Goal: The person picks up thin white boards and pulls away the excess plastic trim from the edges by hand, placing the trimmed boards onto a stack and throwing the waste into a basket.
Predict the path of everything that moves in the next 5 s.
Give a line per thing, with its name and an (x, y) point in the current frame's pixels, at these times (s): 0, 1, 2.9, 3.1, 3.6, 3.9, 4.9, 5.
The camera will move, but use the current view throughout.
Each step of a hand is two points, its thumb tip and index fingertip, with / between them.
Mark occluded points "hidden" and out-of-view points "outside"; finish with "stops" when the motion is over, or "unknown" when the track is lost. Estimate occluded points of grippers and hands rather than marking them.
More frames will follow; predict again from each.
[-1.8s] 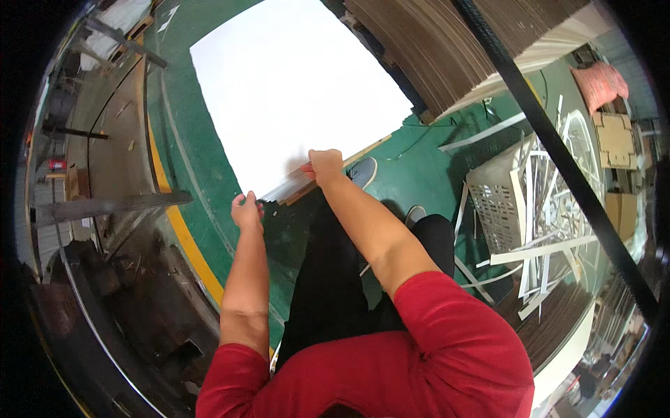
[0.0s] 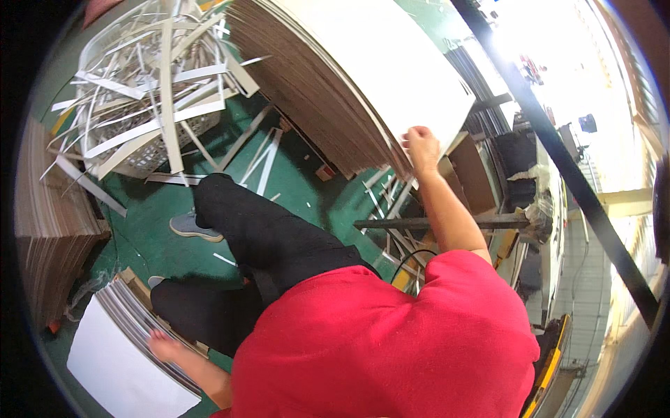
thin white board: (387, 57) (392, 77) (359, 55) (343, 77) (333, 59) stops
long white edge trim strip: hidden hidden (418, 56) (253, 95) (180, 216) (208, 280) (192, 149) (181, 142)
left hand: (152, 338)/(153, 333) (182, 248)/(183, 244) (292, 154)/(292, 138) (335, 175)/(330, 157) (186, 188)/(201, 170) (231, 168)/(223, 164) (159, 128)/(165, 116) (135, 147)/(140, 132)
right hand: (407, 131)/(404, 132) (426, 156)/(427, 162) (474, 23)/(466, 23) outside (190, 227)/(177, 211) (227, 276)/(204, 270) (233, 197)/(227, 178) (219, 202)/(212, 178)

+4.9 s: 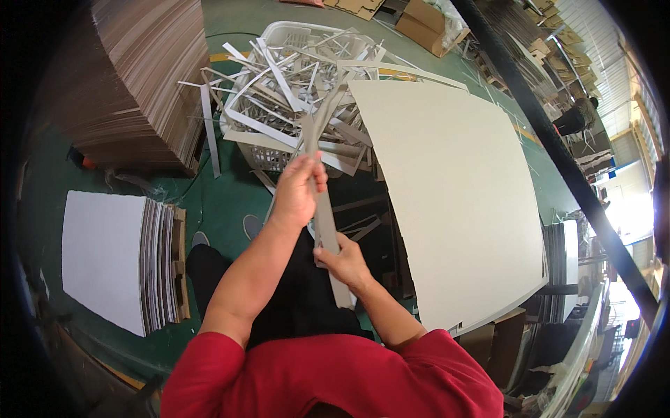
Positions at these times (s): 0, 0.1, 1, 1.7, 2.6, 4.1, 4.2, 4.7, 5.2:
thin white board: (455, 193) (455, 193) (455, 193) (455, 193) (455, 193) (480, 203) (484, 207) (514, 99) (355, 116)
long white edge trim strip: (319, 193) (317, 183) (297, 153) (322, 146) (308, 94) hidden hidden hidden hidden
left hand: (310, 159)/(319, 154) (285, 157)/(296, 150) (235, 260)/(238, 256) (243, 262)/(246, 261) (254, 264)/(257, 261) (457, 185)/(454, 194) (464, 174)/(458, 183) (408, 157)/(411, 146) (320, 226)/(323, 214)
right hand: (320, 250)/(326, 233) (308, 244)/(316, 224) (312, 103)/(325, 99) (295, 160)/(308, 167) (309, 129)/(313, 128) (480, 323)/(499, 317) (475, 321)/(498, 314) (579, 265)/(585, 257) (567, 232)/(554, 209)

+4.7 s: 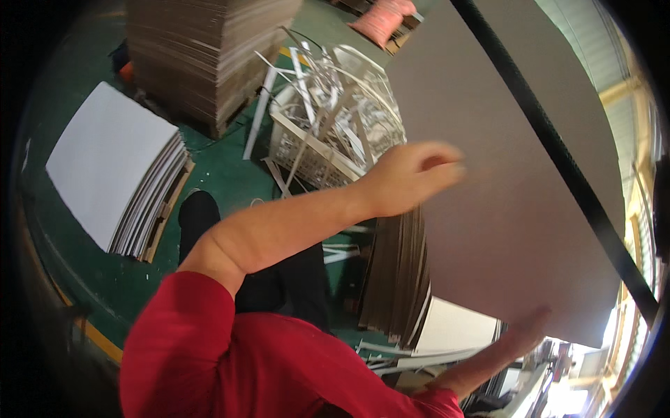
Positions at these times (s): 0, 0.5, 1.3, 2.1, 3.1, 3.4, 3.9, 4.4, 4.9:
thin white board: (513, 178) (395, 150) (190, 98) (114, 175) (100, 161) (103, 159) (110, 156) stops
left hand: (447, 172)/(446, 170) (329, 223)/(331, 216) (123, 199)/(124, 189) (132, 267)/(134, 260) (104, 243)/(101, 245) (105, 245)/(101, 247) (102, 252)/(99, 253) (100, 250)/(97, 252) (119, 229)/(107, 221)
right hand: (534, 309)/(541, 307) (529, 278)/(521, 264) (360, 82)/(344, 78) (197, 176)/(198, 179) (159, 164)/(161, 169) (156, 163)/(159, 170) (149, 165)/(148, 171) (147, 166)/(148, 173) (151, 169)/(159, 175)

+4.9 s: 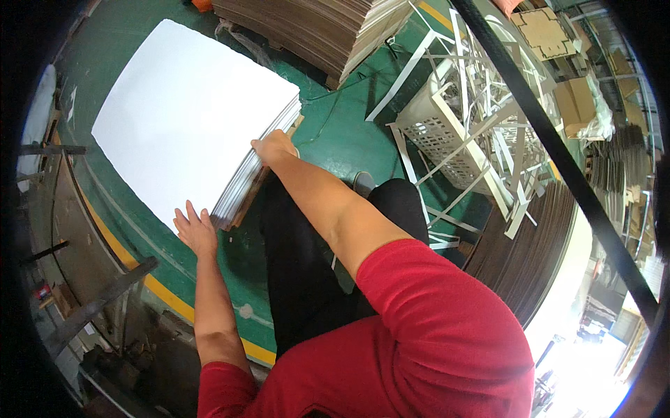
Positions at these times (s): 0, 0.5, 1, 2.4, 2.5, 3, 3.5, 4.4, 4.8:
thin white board: (565, 282) (565, 282) (565, 282) (565, 282) (565, 282) (565, 282) (549, 335) (578, 333) (578, 333)
thin bent white trim strip: hidden hidden hidden hidden hidden hidden (508, 372) (591, 299) (542, 325)
left hand: (207, 212)/(188, 202) (213, 215)/(190, 204) (214, 215)/(190, 203) (205, 202)/(185, 192) (203, 199)/(183, 189) (290, 142)/(280, 124) (378, 234)/(379, 224) (405, 250)/(404, 237) (509, 268)/(497, 263)
right hand: (257, 143)/(269, 150) (298, 97)/(306, 80) (293, 94)/(301, 85) (445, 264)/(442, 260) (475, 287)/(472, 284) (484, 372)/(482, 371) (521, 370)/(521, 367) (554, 320)/(555, 308) (478, 388)/(472, 377)

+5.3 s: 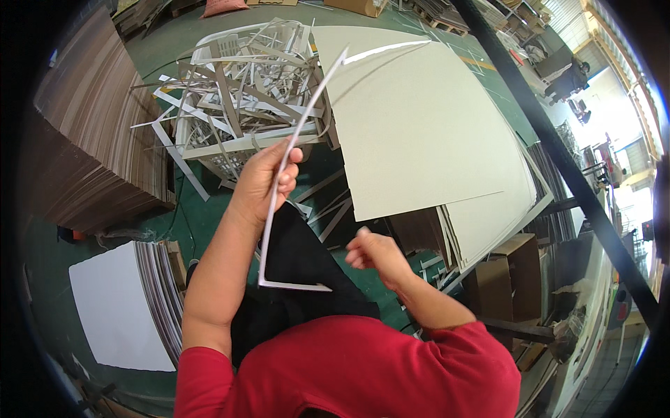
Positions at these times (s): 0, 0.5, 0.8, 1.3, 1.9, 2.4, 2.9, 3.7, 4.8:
thin white board: (419, 131) (446, 113) (455, 130) (448, 141) stops
thin bent white trim strip: (288, 152) (238, 137) (165, 124) (124, 265) (152, 288) (180, 227) (200, 138) (250, 90) hidden
long white edge trim strip: hidden hidden (411, 45) (411, 45) (385, 46) (356, 29) (220, 83) (221, 76) hidden
left hand: (284, 138)/(295, 146) (240, 102)/(240, 115) (152, 120)/(158, 124) (112, 247)/(111, 239) (139, 272)/(141, 267) (177, 210)/(181, 209) (197, 128)/(202, 123) (181, 230)/(193, 225) (176, 276)/(179, 264)
right hand: (360, 234)/(351, 244) (512, 205)/(511, 203) (532, 224)/(539, 224) (389, 123)/(401, 113) (444, 137)/(448, 136) (370, 93)/(373, 94) (223, 181)/(219, 165) (239, 68)/(247, 72) (344, 195)/(346, 190)

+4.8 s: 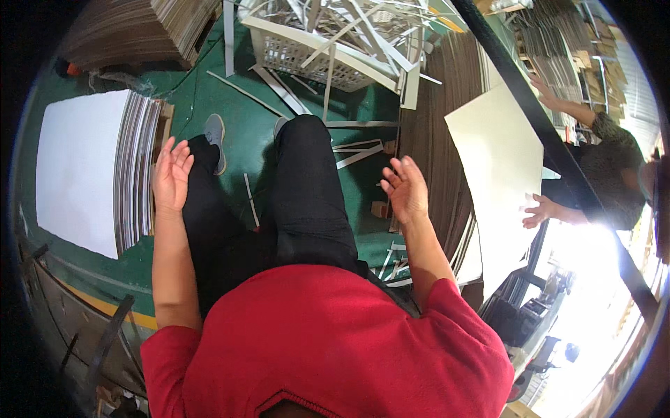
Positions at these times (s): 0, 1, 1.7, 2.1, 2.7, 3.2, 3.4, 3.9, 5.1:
left hand: (164, 153)/(174, 138) (150, 178)/(154, 165) (164, 160)/(170, 149) (163, 145)/(168, 137) (186, 130)/(191, 120) (250, 133)/(257, 129) (252, 134)/(257, 130) (245, 134)/(250, 128) (166, 156)/(172, 145)
right hand: (406, 162)/(403, 155) (465, 139)/(453, 131) (432, 158)/(415, 158) (415, 192)/(408, 178) (425, 198)/(421, 176) stops

